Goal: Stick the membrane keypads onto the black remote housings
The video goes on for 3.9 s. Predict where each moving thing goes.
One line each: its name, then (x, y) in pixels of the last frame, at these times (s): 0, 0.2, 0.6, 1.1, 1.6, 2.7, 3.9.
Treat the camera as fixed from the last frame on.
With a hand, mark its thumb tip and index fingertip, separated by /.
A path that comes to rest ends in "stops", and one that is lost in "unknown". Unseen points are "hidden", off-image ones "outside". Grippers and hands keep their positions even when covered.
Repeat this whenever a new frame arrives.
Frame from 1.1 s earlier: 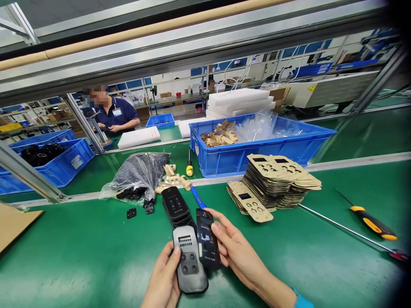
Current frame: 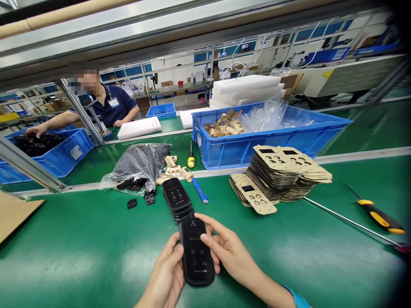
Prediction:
black membrane keypad: (196, 251) (195, 252) (195, 253) (196, 257) (194, 254) (192, 251) (171, 189)
black remote housing: (196, 253) (195, 254) (195, 255) (196, 258) (194, 255) (192, 253) (171, 191)
stack of black remotes with keypads: (178, 199) (178, 199) (178, 199) (178, 199) (178, 199) (178, 199) (179, 212)
left hand: (185, 242)/(187, 231) (183, 241)/(187, 230) (187, 246)/(187, 229) (192, 254)/(188, 228) (195, 254)/(189, 228) (195, 249)/(192, 233) (164, 191)/(171, 187)
right hand: (201, 232)/(195, 214) (199, 236)/(193, 218) (197, 239)/(192, 217) (198, 239)/(194, 226) (196, 240)/(192, 223) (196, 243)/(196, 214) (173, 182)/(171, 185)

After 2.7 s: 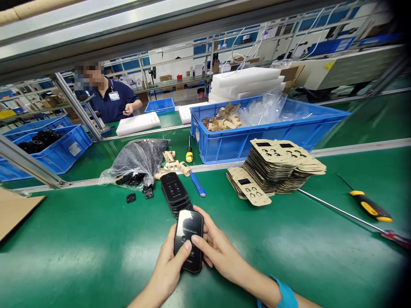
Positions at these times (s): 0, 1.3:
black membrane keypad: (189, 240) (169, 183)
black remote housing: (189, 242) (169, 185)
stack of black remotes with keypads: (175, 192) (177, 204)
left hand: (191, 239)/(189, 224) (162, 185)/(169, 181)
right hand: (192, 233)/(193, 207) (170, 176)/(169, 179)

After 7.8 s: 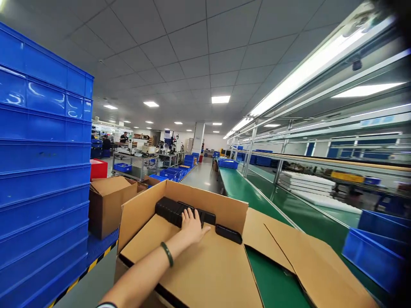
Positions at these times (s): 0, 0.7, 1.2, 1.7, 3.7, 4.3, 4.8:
stack of black remote housings: (192, 216) (197, 220) (198, 221) (199, 257) hidden hidden hidden
stack of black remote housings: (173, 211) (173, 211) (173, 211) (173, 211) (176, 209) (182, 211) (186, 256)
left hand: (208, 228)/(198, 212) (203, 226)/(197, 217) (201, 226)/(195, 217) (189, 279)/(197, 237) (181, 216)/(177, 208) (181, 216)/(177, 208) (171, 277)/(186, 227)

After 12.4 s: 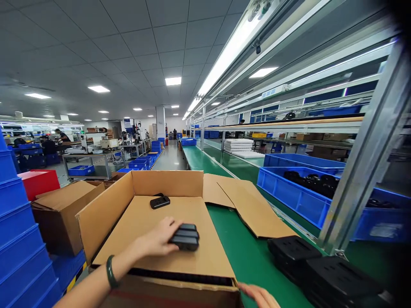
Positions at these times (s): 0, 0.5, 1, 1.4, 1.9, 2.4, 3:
small bunch of black remote housings: (184, 237) (246, 301) outside outside outside outside outside
black remote housing: (160, 202) (164, 201) (197, 217) outside outside outside outside
left hand: (176, 250)/(185, 223) (171, 212)/(172, 199) (194, 225)/(193, 212) outside outside outside outside

